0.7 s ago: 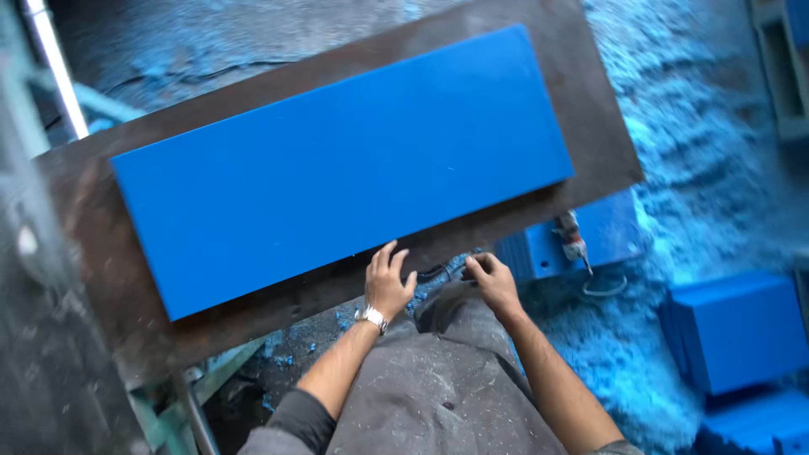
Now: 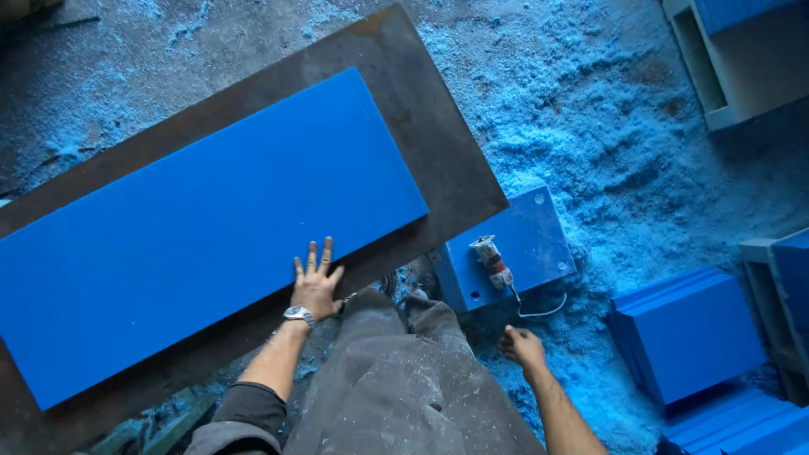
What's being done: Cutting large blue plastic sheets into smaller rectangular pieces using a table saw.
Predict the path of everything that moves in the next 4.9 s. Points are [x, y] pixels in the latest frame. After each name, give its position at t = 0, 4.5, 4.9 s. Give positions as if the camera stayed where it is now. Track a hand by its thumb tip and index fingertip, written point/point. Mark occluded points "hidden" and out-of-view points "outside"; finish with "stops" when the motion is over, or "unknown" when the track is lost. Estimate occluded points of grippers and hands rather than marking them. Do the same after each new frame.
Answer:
large blue plastic sheet: [202, 238] [172, 120] [40, 157]
right hand: [507, 327]/[505, 332] outside outside

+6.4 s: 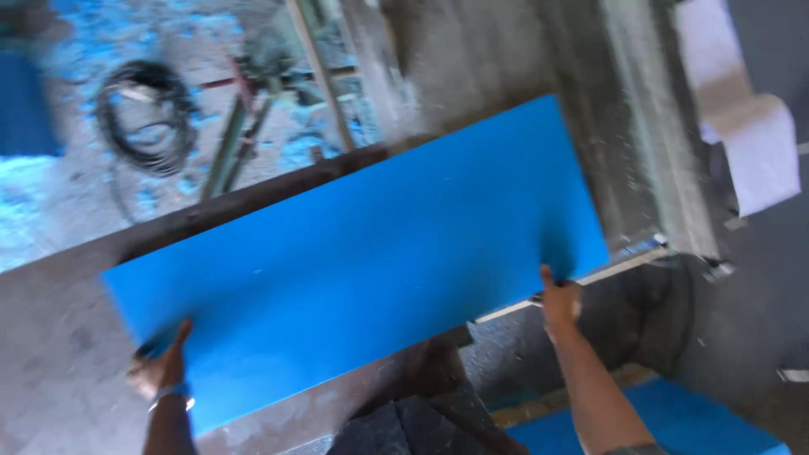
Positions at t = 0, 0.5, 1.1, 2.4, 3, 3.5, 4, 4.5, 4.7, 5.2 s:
large blue plastic sheet: [360, 263] [423, 217] [428, 207] [425, 211] [422, 207] [443, 202] stops
left hand: [188, 327]/[132, 356] [222, 291]/[178, 306] [236, 270]/[195, 283] [347, 344]/[304, 291] [348, 340]/[307, 288] [356, 337]/[312, 285] stops
right hand: [542, 265]/[550, 273] [583, 234]/[609, 240] [600, 221]/[626, 237] [552, 263]/[557, 216] [540, 266]/[552, 216] [545, 261]/[557, 216] stops

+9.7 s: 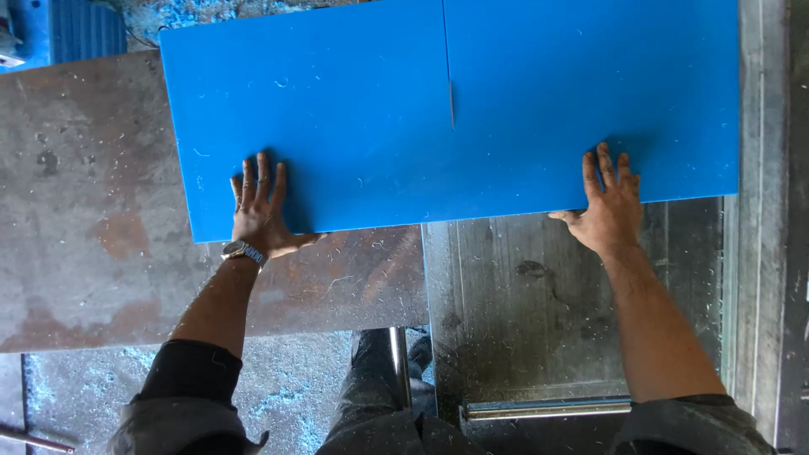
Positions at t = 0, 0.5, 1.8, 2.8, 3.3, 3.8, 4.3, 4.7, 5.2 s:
cut blue plastic panel: hidden hidden hidden [257, 88] [241, 90] [241, 92] [298, 112] [229, 122] [187, 174]
left hand: [317, 239]/[278, 165] [319, 240]/[279, 164] [320, 237]/[278, 164] [269, 208]/[219, 137] [263, 213]/[214, 137] [237, 194]/[205, 133] [152, 4]/[148, 16] [57, 53]/[80, 71] [95, 117]/[117, 141]
right hand: [552, 213]/[588, 155] [552, 214]/[589, 155] [551, 213]/[590, 151] [606, 41]/[613, 16] unknown

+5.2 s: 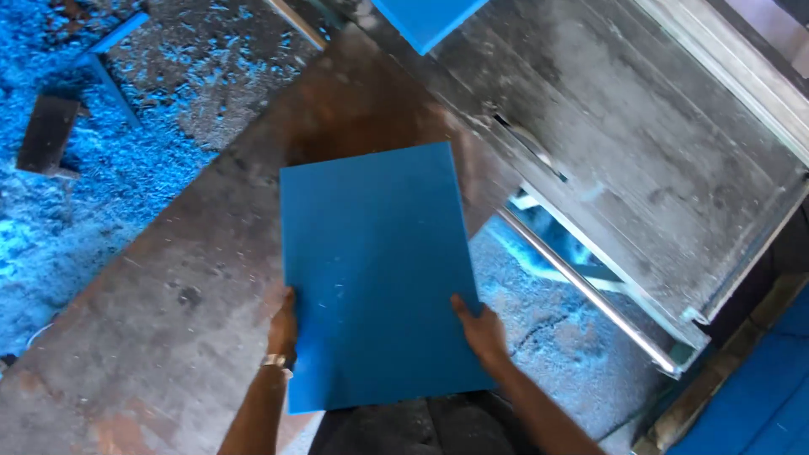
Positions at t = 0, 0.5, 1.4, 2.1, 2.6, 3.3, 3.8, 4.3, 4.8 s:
cut blue plastic panel: [379, 278] [481, 268] [713, 288] [712, 213] [701, 170] [686, 165] stops
cut blue plastic panel: [427, 15] [427, 15] [427, 15] [427, 15] [427, 15] [427, 15] [427, 15] [427, 15] outside
left hand: [284, 299]/[294, 311] [389, 287]/[374, 270] [598, 306]/[579, 302] [617, 268]/[602, 266] [467, 320]/[462, 327] [444, 335]/[439, 340] [373, 192]/[380, 190] outside outside
right hand: [456, 299]/[470, 312] [584, 333]/[560, 336] [747, 363]/[720, 364] [684, 297]/[663, 286] [654, 247]/[637, 242] [671, 227]/[660, 244] [491, 284]/[497, 285] [441, 261]/[448, 262] [435, 269]/[441, 271]

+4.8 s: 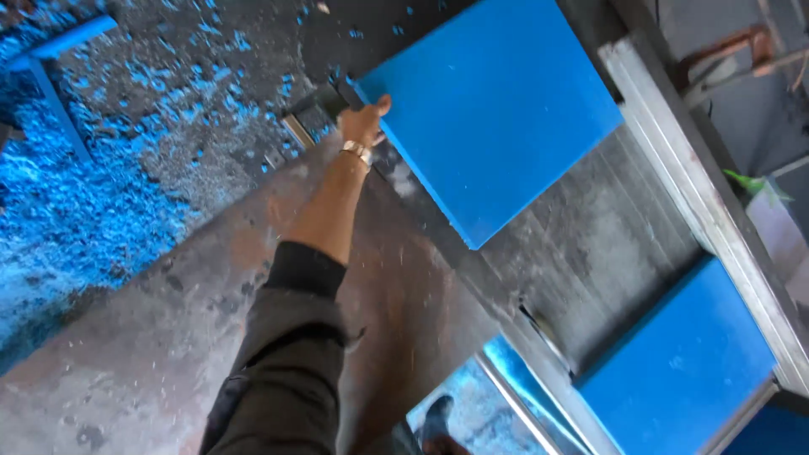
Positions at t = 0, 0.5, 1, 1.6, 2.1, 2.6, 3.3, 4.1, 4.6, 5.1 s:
cut blue plastic panel: [679, 369] [679, 369] [679, 369] [679, 369] [679, 369] [679, 369] [669, 371] [660, 356] [660, 348] [659, 344]
cut blue plastic panel: [490, 111] [352, 247] [163, 410] [74, 434] [74, 434] hidden hidden hidden hidden hidden
left hand: [388, 101]/[377, 118] [254, 346]/[256, 359] outside outside outside outside outside [701, 453]/[681, 434] [710, 441]/[705, 415] [710, 439]/[705, 413]
right hand: [422, 439]/[426, 435] [395, 313]/[406, 289] [281, 365]/[306, 317] outside outside outside outside [711, 436]/[702, 408] [709, 432]/[702, 405] [707, 428]/[701, 402]

